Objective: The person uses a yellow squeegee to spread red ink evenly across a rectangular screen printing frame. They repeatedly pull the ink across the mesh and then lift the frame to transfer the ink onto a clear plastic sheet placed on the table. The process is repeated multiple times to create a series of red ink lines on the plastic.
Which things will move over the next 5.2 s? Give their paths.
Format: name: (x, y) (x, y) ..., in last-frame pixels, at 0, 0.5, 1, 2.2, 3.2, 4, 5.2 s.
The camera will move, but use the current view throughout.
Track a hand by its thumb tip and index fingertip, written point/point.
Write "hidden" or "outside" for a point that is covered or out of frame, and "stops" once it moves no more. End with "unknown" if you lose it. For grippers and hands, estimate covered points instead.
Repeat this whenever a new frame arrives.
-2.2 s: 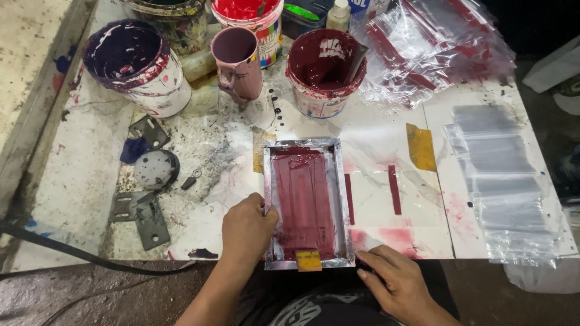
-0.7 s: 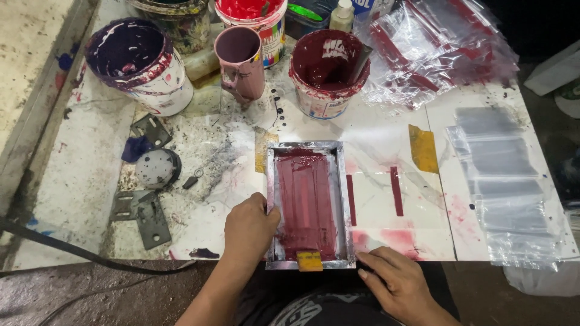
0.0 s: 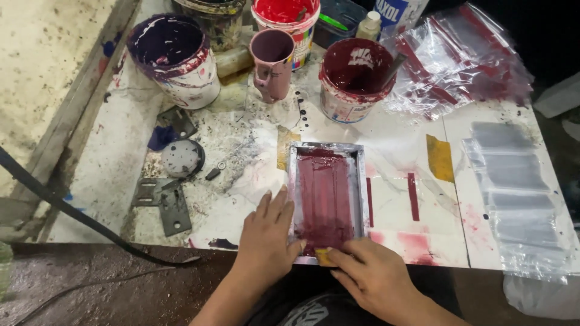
yellow squeegee: (326, 256) (339, 203) (323, 157) (328, 157) (321, 154) (322, 166) (332, 234)
left hand: (305, 241)/(291, 201) (314, 264)/(294, 202) stops
right hand: (334, 269)/(331, 253) (336, 204)/(333, 202) (326, 157)/(329, 156) (332, 159)/(326, 157) (328, 155)/(325, 154) (324, 168)/(319, 168) (347, 244)/(337, 238)

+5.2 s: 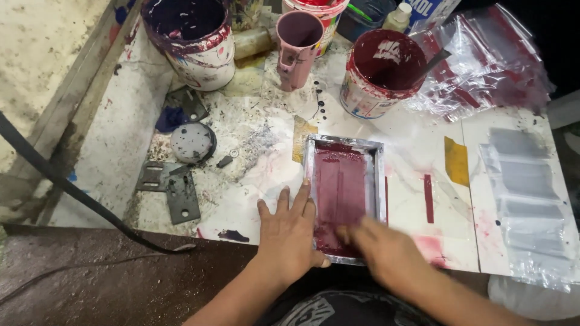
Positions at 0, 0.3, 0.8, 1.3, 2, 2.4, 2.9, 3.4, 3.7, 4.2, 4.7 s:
yellow squeegee: (344, 233) (345, 188) (339, 244) (345, 231) (349, 151) (347, 151) (348, 155) (353, 144) (351, 148) (347, 148) (329, 153)
right hand: (362, 245)/(352, 237) (356, 188)/(353, 182) (350, 255)/(342, 244) (348, 233)/(353, 237) (359, 156)/(359, 151) (356, 153)/(351, 148) (350, 153)/(348, 152) (358, 145)/(357, 145) (359, 149)/(363, 155) (350, 148)/(356, 151) (331, 157)/(335, 156)

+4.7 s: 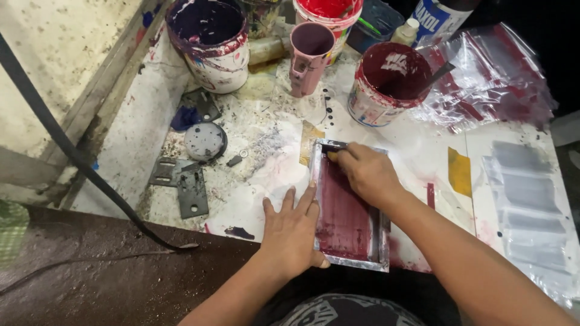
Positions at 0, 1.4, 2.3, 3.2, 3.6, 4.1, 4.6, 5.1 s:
yellow squeegee: (334, 156) (361, 146) (347, 165) (351, 171) (351, 165) (351, 182) (343, 155) (331, 148)
right hand: (336, 160)/(340, 159) (366, 146)/(364, 140) (355, 167)/(355, 161) (360, 173)/(358, 173) (358, 166)/(361, 162) (356, 183)/(357, 186) (352, 158)/(347, 151) (330, 148)/(339, 151)

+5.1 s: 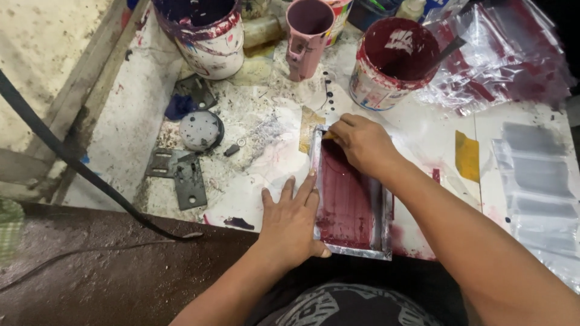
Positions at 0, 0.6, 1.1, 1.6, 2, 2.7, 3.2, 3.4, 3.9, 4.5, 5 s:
yellow squeegee: (331, 135) (355, 165) (349, 190) (346, 242) (344, 144) (339, 243) (348, 144) (347, 210) (345, 249) stops
rectangular screen printing frame: (352, 191) (352, 191) (352, 191) (352, 191) (352, 191) (352, 191) (352, 191) (352, 191) (352, 191) (351, 193) (336, 185)
left hand: (330, 256)/(314, 198) (329, 256)/(315, 198) (327, 253)/(313, 194) (326, 256)/(313, 194) (326, 256)/(313, 194) (323, 248)/(314, 191) (330, 255)/(315, 194) (330, 254)/(315, 194) (330, 216)/(317, 191) (314, 193)/(301, 199) (300, 183)/(294, 187)
right hand: (330, 134)/(340, 138) (359, 169)/(351, 168) (357, 200)/(352, 195) (357, 251)/(353, 248) (349, 147)/(349, 144) (343, 252)/(338, 242) (355, 147)/(353, 144) (356, 224)/(346, 207) (358, 274)/(362, 243) (468, 230)/(468, 218) (472, 228)/(472, 219)

